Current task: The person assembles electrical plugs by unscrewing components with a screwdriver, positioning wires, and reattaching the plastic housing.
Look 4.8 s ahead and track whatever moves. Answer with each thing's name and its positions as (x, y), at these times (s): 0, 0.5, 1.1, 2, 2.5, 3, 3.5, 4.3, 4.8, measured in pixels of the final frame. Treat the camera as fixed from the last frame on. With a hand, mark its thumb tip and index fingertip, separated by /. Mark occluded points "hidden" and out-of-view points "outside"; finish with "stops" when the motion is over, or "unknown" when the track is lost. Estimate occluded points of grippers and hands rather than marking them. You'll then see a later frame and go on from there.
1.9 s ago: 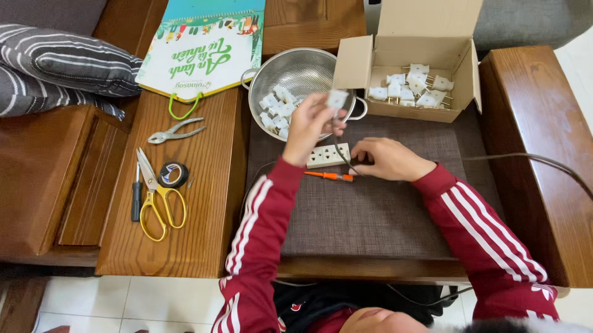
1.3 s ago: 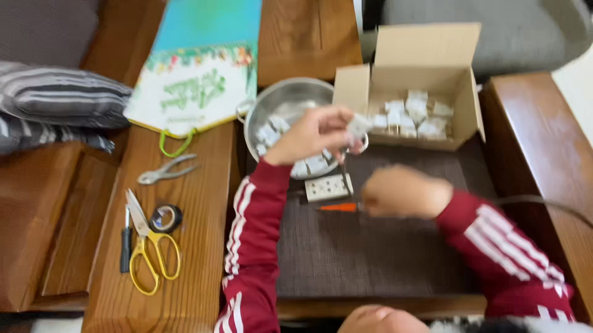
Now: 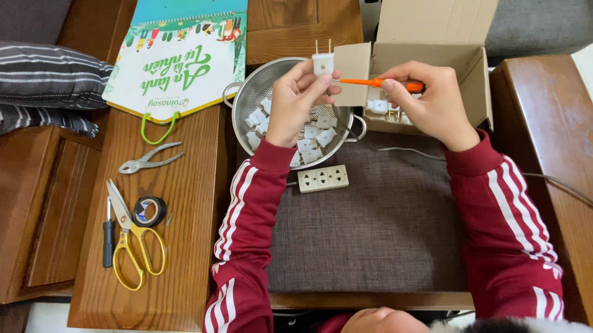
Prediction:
white plug housing: (323, 64) (328, 67) (334, 68) (334, 72) (332, 73) (330, 74) (333, 75) (334, 67) (331, 68)
grey electrical cord: (394, 149) (388, 148) (390, 148) (380, 158) (380, 154) (381, 152) (381, 155) (380, 145) (382, 148)
left hand: (330, 78)/(331, 61) (326, 82)/(326, 56) (333, 83)/(334, 65) (338, 85)/(329, 50) (333, 81)/(330, 54) (332, 81)/(330, 57) (334, 83)/(333, 60) (332, 77)/(326, 49) (327, 74)/(327, 55)
right hand: (386, 83)/(381, 82) (393, 72)/(389, 72) (389, 73)/(388, 73) (396, 70)/(404, 67) (402, 71)/(399, 74) (388, 77)/(393, 77) (400, 73)/(399, 78) (414, 61)/(414, 83) (388, 79)/(401, 77)

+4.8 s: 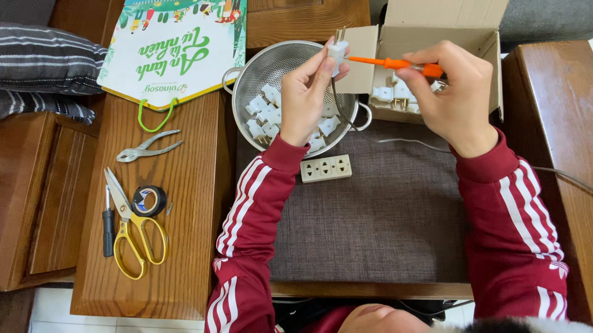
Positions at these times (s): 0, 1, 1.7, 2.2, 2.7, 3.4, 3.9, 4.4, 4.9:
orange screwdriver: (395, 64) (403, 80) (442, 95) (429, 122) (418, 134) (417, 139) stops
white plug housing: (337, 54) (351, 69) (375, 98) (395, 136) (382, 140) (388, 146) (383, 160) (387, 154) (387, 154)
grey electrical cord: (389, 140) (390, 149) (388, 159) (381, 181) (381, 183) (385, 194) (388, 205) (395, 212) (397, 214)
left hand: (334, 60)/(334, 39) (353, 74)/(348, 41) (373, 98)/(383, 76) (400, 128)/(409, 122) (380, 144)/(384, 135) (393, 151)/(393, 140) (389, 171)/(386, 158) (396, 163)/(387, 157) (392, 157)/(384, 158)
right hand: (398, 66)/(412, 64) (414, 73)/(418, 63) (430, 83)/(452, 60) (435, 118)/(437, 102) (423, 129)/(422, 122) (427, 131)/(420, 132) (425, 133)/(421, 134) stops

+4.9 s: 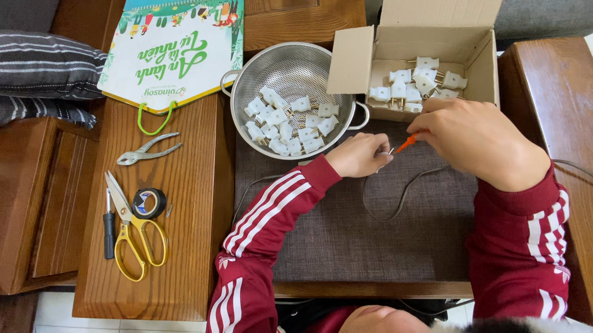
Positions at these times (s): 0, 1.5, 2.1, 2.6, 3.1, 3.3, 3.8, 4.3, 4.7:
orange screwdriver: (409, 142) (406, 143) (423, 154) (409, 144) (399, 143) stops
white plug housing: (385, 154) (382, 156) (378, 162) (372, 143) (374, 126) (373, 124) (372, 117) (376, 116) (374, 111)
grey electrical cord: (396, 214) (395, 216) (393, 222) (393, 211) (394, 197) (393, 197) (394, 193) stops
left hand: (390, 156)/(382, 158) (385, 164)/(382, 158) (382, 159)/(385, 156) (368, 140)/(393, 122) (368, 122)/(388, 96) (366, 119)/(385, 92) (375, 113)/(374, 88) (378, 111)/(386, 96) (380, 113)/(386, 96)
right hand: (418, 134)/(414, 136) (413, 135)/(418, 135) (434, 150)/(432, 140) (432, 137)/(426, 140) (404, 102)/(398, 106) (394, 107)/(384, 94) (377, 126)/(372, 94) (381, 125)/(379, 89) (382, 133)/(381, 85)

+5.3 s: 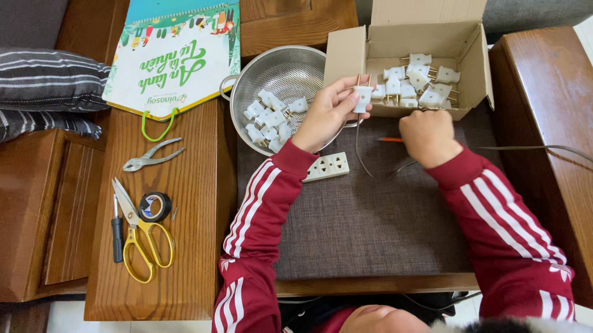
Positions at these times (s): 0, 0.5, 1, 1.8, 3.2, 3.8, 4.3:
orange screwdriver: (395, 140) (421, 65) (409, 82) (405, 89) (428, 84) (466, 57) (449, 74)
white plug housing: (361, 98) (359, 87) (354, 78) (358, 84) (365, 89) (389, 128) (385, 145)
grey electrical cord: (393, 173) (394, 164) (389, 158) (390, 158) (389, 160) (390, 175) (384, 187)
left hand: (359, 96)/(369, 78) (357, 89)/(357, 63) (349, 79)/(353, 61) (360, 89)/(358, 65) (368, 93)/(368, 72) (390, 132)/(398, 121) (391, 152)/(385, 150)
right hand: (418, 130)/(414, 140) (434, 67)/(417, 56) (413, 76)/(417, 80) (415, 77)/(412, 82) (422, 80)/(450, 54) (475, 45)/(481, 52) (441, 64)/(450, 70)

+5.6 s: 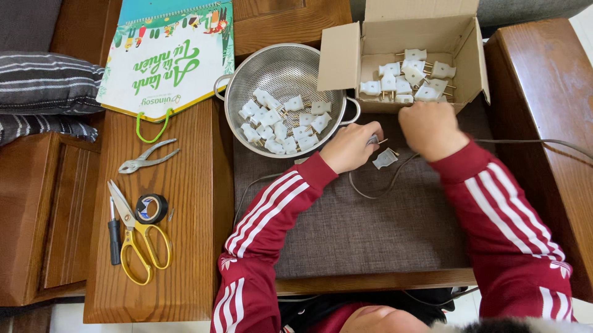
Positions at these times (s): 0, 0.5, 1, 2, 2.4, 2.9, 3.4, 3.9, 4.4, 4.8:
white plug housing: (373, 140) (370, 158) (370, 174) (362, 189) (365, 184) stops
grey electrical cord: (385, 192) (387, 211) (394, 232) (398, 236) (399, 231) (399, 233) (397, 188) (414, 153) (409, 150) (410, 149)
left hand: (375, 147)/(378, 139) (375, 165)/(378, 159) (371, 185)/(376, 181) (368, 192)/(371, 182) (373, 183)/(374, 177) (382, 177)/(381, 169) (388, 128)/(383, 124) (374, 97)/(367, 79) (370, 96)/(370, 96) (381, 112)/(384, 101)
right hand: (411, 124)/(414, 126) (397, 121)/(393, 122) (394, 123)/(390, 120) (381, 137)/(387, 122) (381, 135)/(386, 122) (383, 134)/(389, 123) (388, 147)/(388, 149) (371, 122)/(366, 125) (382, 85)/(390, 79) (377, 97)/(377, 96)

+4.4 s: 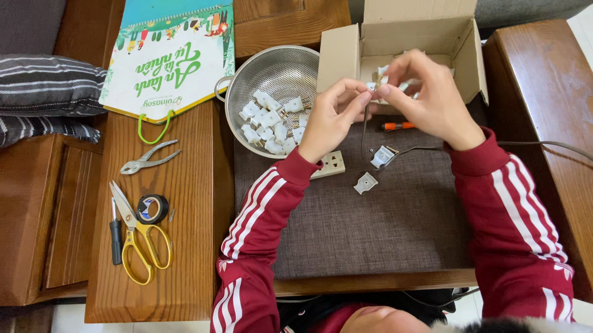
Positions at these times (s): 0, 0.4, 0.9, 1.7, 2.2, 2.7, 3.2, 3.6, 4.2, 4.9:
left hand: (369, 96)/(370, 96) (380, 112)/(383, 102) (380, 113)/(384, 107) (380, 115)/(379, 111) (382, 116)/(382, 112) (382, 114)/(383, 112) (382, 116)/(381, 114) (383, 116)/(382, 115) (384, 117)/(383, 115) (372, 100)/(369, 98)
right hand: (381, 86)/(389, 79) (376, 98)/(376, 96) (382, 105)/(387, 102) (381, 106)/(387, 109) (382, 106)/(385, 105) (382, 107)/(383, 109) (380, 107)/(386, 107) (381, 106)/(385, 109) (380, 106)/(384, 106) (386, 92)/(378, 87)

